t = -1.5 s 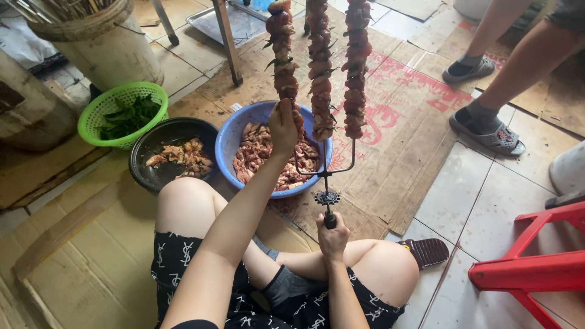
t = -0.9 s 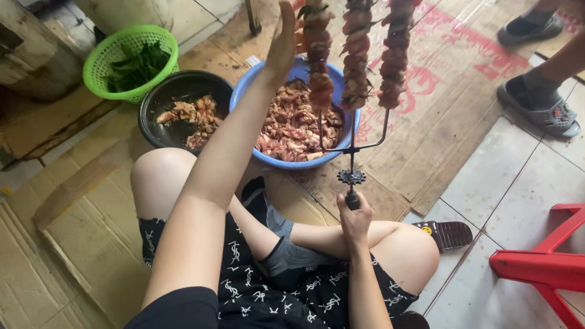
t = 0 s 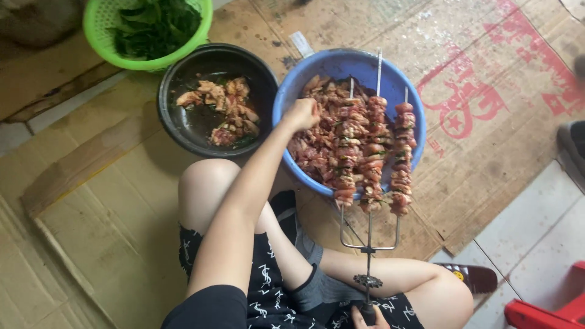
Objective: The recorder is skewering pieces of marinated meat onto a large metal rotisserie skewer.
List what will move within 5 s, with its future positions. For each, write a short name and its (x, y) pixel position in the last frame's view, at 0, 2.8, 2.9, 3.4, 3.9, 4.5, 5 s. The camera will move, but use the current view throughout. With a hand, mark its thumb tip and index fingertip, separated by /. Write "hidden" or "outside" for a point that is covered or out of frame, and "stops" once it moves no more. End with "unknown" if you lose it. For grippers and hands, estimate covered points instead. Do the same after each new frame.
three-pronged rotisserie skewer loaded with meat: (373, 178) (365, 178) (364, 179) (366, 180) (364, 182) (401, 143) (439, 104)
piece of marinated meat: hidden (340, 88) (326, 89) (339, 76) (343, 85) (390, 34) outside
left hand: (310, 116)/(311, 116) (333, 92)/(348, 85) (330, 96)/(334, 86) (342, 78)/(348, 75) (333, 84)/(349, 84) (369, 42)/(404, 28) outside
right hand: (354, 308)/(360, 304) (351, 303)/(354, 300) (350, 304)/(353, 303) (350, 305)/(352, 305) (351, 308)/(355, 305) (368, 280)/(379, 279) (397, 237)/(399, 239)

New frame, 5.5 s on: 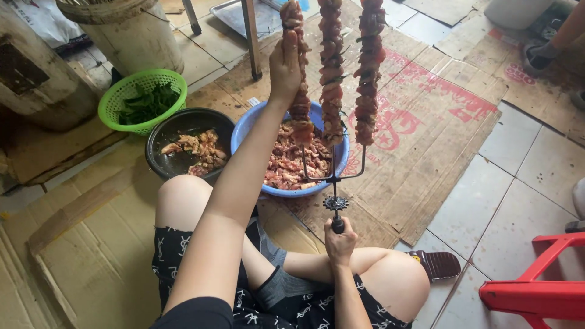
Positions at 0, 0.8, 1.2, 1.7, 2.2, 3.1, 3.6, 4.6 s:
three-pronged rotisserie skewer loaded with meat: (333, 111) (322, 112) (314, 120) (296, 137) (291, 145) (314, 155) (309, 153) (290, 158)
piece of marinated meat: (292, 13) (273, 23) (264, 28) (242, 50) (219, 108) (262, 106) (262, 103) (243, 116)
clump of pale marinated meat pieces: (195, 143) (195, 143) (195, 143) (195, 143) (195, 143) (195, 143) (194, 139) (202, 165)
left hand: (291, 36)/(305, 49) (279, 109)/(309, 114) (293, 122)/(305, 118) (280, 134)/(288, 132) (279, 144)/(290, 146) (266, 147)/(268, 160) (205, 138)/(192, 123) (205, 152)/(207, 138)
right hand: (330, 218)/(335, 221) (325, 223)/(330, 225) (322, 229)/(329, 229) (320, 234)/(328, 233) (371, 240)/(385, 230) (350, 256)/(358, 254) (334, 246)/(345, 246) (335, 234)/(343, 226)

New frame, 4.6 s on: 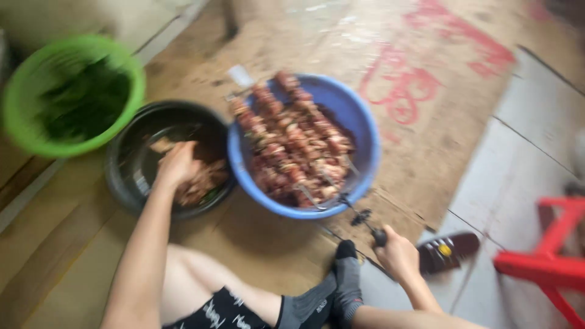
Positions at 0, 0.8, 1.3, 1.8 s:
three-pronged rotisserie skewer loaded with meat: (306, 155) (315, 138) (307, 134) (309, 141)
piece of marinated meat: (238, 106) (248, 101) (244, 106) (247, 82)
clump of pale marinated meat pieces: (194, 174) (175, 184) stops
left hand: (198, 163)/(194, 141) (222, 152)/(210, 130) (224, 154)/(214, 134) (238, 145)/(230, 123)
right hand: (377, 244)/(382, 232) (385, 221)/(391, 214) (383, 210)/(393, 202) (361, 217)/(367, 210)

